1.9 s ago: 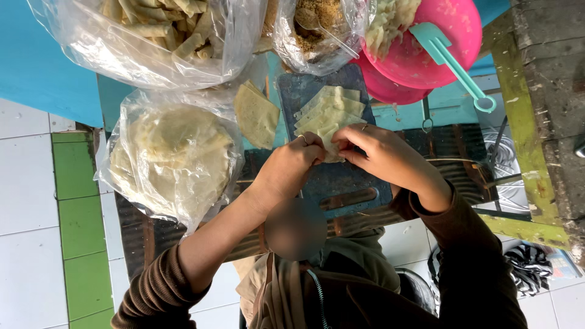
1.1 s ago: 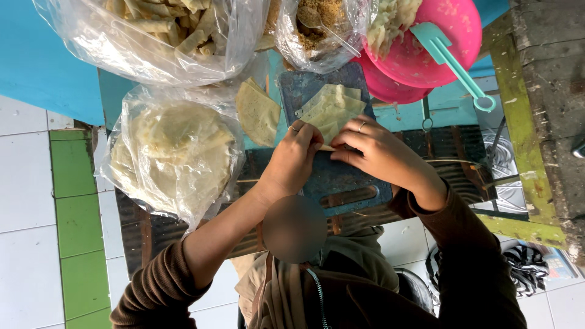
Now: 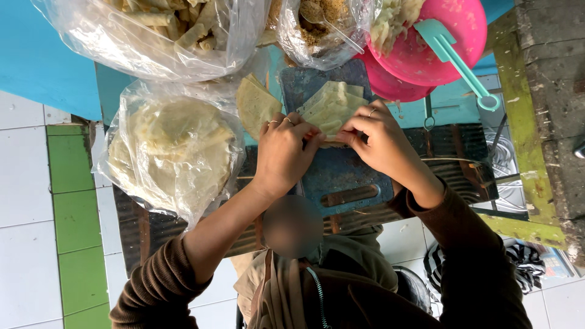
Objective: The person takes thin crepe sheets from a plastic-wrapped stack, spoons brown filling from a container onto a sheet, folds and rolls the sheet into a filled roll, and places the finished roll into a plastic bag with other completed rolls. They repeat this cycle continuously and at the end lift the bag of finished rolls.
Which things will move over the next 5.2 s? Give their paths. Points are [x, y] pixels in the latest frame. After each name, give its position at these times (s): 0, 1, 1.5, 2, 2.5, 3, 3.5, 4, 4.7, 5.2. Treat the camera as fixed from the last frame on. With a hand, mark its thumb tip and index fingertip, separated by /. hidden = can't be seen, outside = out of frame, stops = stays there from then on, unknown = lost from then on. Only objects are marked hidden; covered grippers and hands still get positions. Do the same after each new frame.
thin crepe sheet for a filled roll: [331, 135] [332, 153] [331, 152] [343, 140] hidden hidden hidden hidden hidden hidden
clear plastic spoon: [332, 28] [332, 28] [332, 28] [332, 28] [330, 22] [328, 17] [329, 15] [357, 68] [356, 145] [358, 141]
left hand: [321, 136]/[316, 135] [325, 160]/[317, 155] [327, 148]/[319, 136] [319, 141]/[308, 134] [318, 139]/[315, 126] [318, 138]/[315, 122] [320, 139]/[315, 124] [318, 135]/[314, 120] [339, 154]/[316, 119] [324, 137]/[315, 119]
right hand: [340, 138]/[347, 135] [340, 161]/[350, 150] [350, 158]/[337, 145] [359, 141]/[347, 127] unknown

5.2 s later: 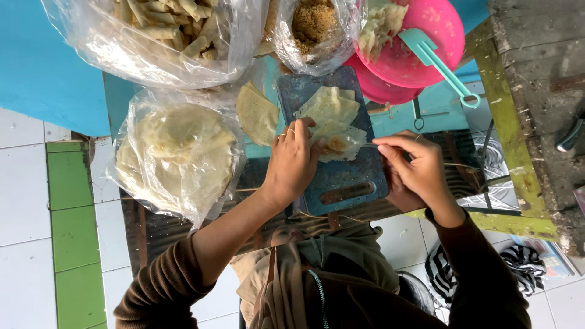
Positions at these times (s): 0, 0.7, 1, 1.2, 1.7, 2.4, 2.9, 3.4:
clear plastic spoon: [353, 144] [326, 39] stops
left hand: [320, 142]/[311, 125] [329, 163]/[323, 131] [315, 162]/[319, 141] [316, 163]/[319, 149] [321, 146]/[318, 142] [327, 150]/[321, 146] [328, 155]/[321, 151] [327, 147]/[318, 142]
right hand: [382, 145]/[378, 137] [355, 130]/[367, 115] [351, 141]/[365, 131] [348, 146]/[356, 130] [334, 159]/[335, 147] [340, 150]/[339, 143] [338, 157]/[341, 150] [339, 150]/[342, 143]

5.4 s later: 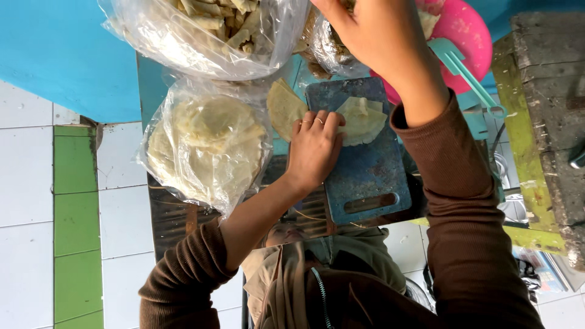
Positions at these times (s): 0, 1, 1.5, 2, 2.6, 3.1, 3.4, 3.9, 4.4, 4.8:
clear plastic spoon: hidden [355, 31] [356, 25] [356, 24] [355, 23] [358, 31] [349, 34] [342, 38] [372, 66] [369, 124]
right hand: [327, 7]/[345, 10] [371, 33]/[368, 28] [368, 31]/[364, 22] [386, 21]/[378, 5] [373, 33]/[368, 24] [375, 32]/[372, 33] [365, 37]/[359, 33] [356, 37]/[354, 32] [394, 75]/[390, 67] [387, 131]/[384, 122]

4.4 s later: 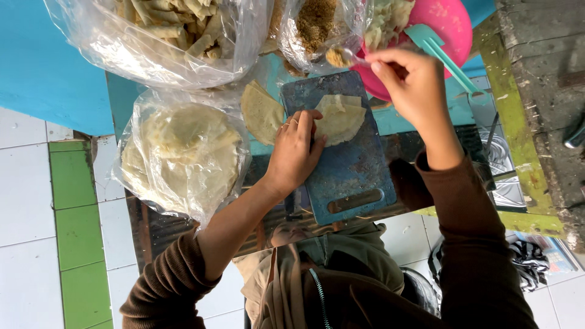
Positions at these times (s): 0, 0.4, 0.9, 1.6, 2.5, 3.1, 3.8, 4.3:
clear plastic spoon: [352, 59] [355, 118] [351, 127] [356, 123] [333, 21] [326, 32] stops
left hand: [323, 138]/[318, 117] [326, 139]/[318, 115] [333, 143]/[319, 114] [334, 143]/[320, 115] [322, 137]/[318, 113] [323, 154]/[321, 126] [324, 143]/[325, 137] [329, 133]/[321, 127]
right hand: [375, 67]/[371, 58] [374, 124]/[371, 115] [380, 131]/[370, 127] [385, 129]/[375, 125] [353, 25]/[352, 18] [357, 116]/[364, 107] [345, 143]/[340, 130] [335, 131]/[340, 126]

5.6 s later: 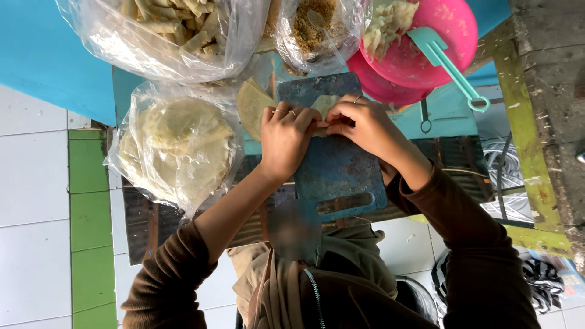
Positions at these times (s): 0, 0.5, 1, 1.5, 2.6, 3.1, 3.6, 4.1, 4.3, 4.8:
thin crepe sheet for a filled roll: [323, 122] [324, 115] [326, 109] [331, 106] [361, 104] [345, 114] [335, 105] [326, 98] [304, 82] [312, 87]
left hand: [319, 123]/[316, 119] [318, 114]/[308, 112] [320, 109]/[309, 109] [325, 106]/[321, 103] [323, 109]/[308, 103] [339, 115]/[337, 106] [328, 106]/[325, 99] [316, 98]/[316, 94] [292, 82]/[294, 80] [302, 88]/[302, 86]
right hand: [329, 127]/[331, 118] [330, 116]/[333, 109] [333, 109]/[337, 104] [341, 104]/[339, 98] [375, 106]/[367, 93] [363, 111]/[357, 106] [344, 116]/[346, 101] [357, 111]/[350, 107] [382, 79]/[389, 58] [383, 85]/[385, 67]

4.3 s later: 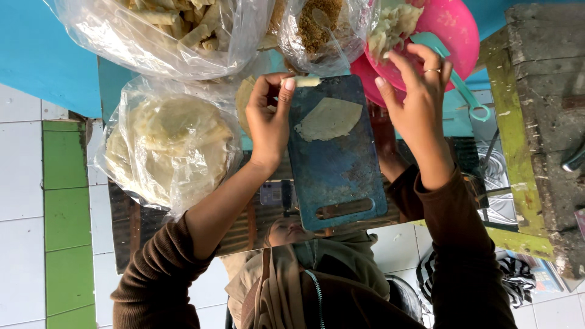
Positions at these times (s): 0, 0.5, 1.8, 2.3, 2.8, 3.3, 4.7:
clear plastic spoon: [329, 31] [329, 31] [329, 31] [329, 31] [344, 13] [344, 28] [349, 115]
left hand: [291, 81]/[292, 79] [301, 88]/[300, 85] [313, 127]/[301, 115] [317, 119]/[305, 103] [319, 121]/[307, 103] [322, 120]/[308, 103] [335, 131]/[313, 102]
right hand: [381, 82]/[389, 61] [380, 88]/[383, 69] outside [333, 55]/[335, 38] [372, 17]/[367, 11] [374, 24]/[366, 24] [381, 118]/[375, 111]

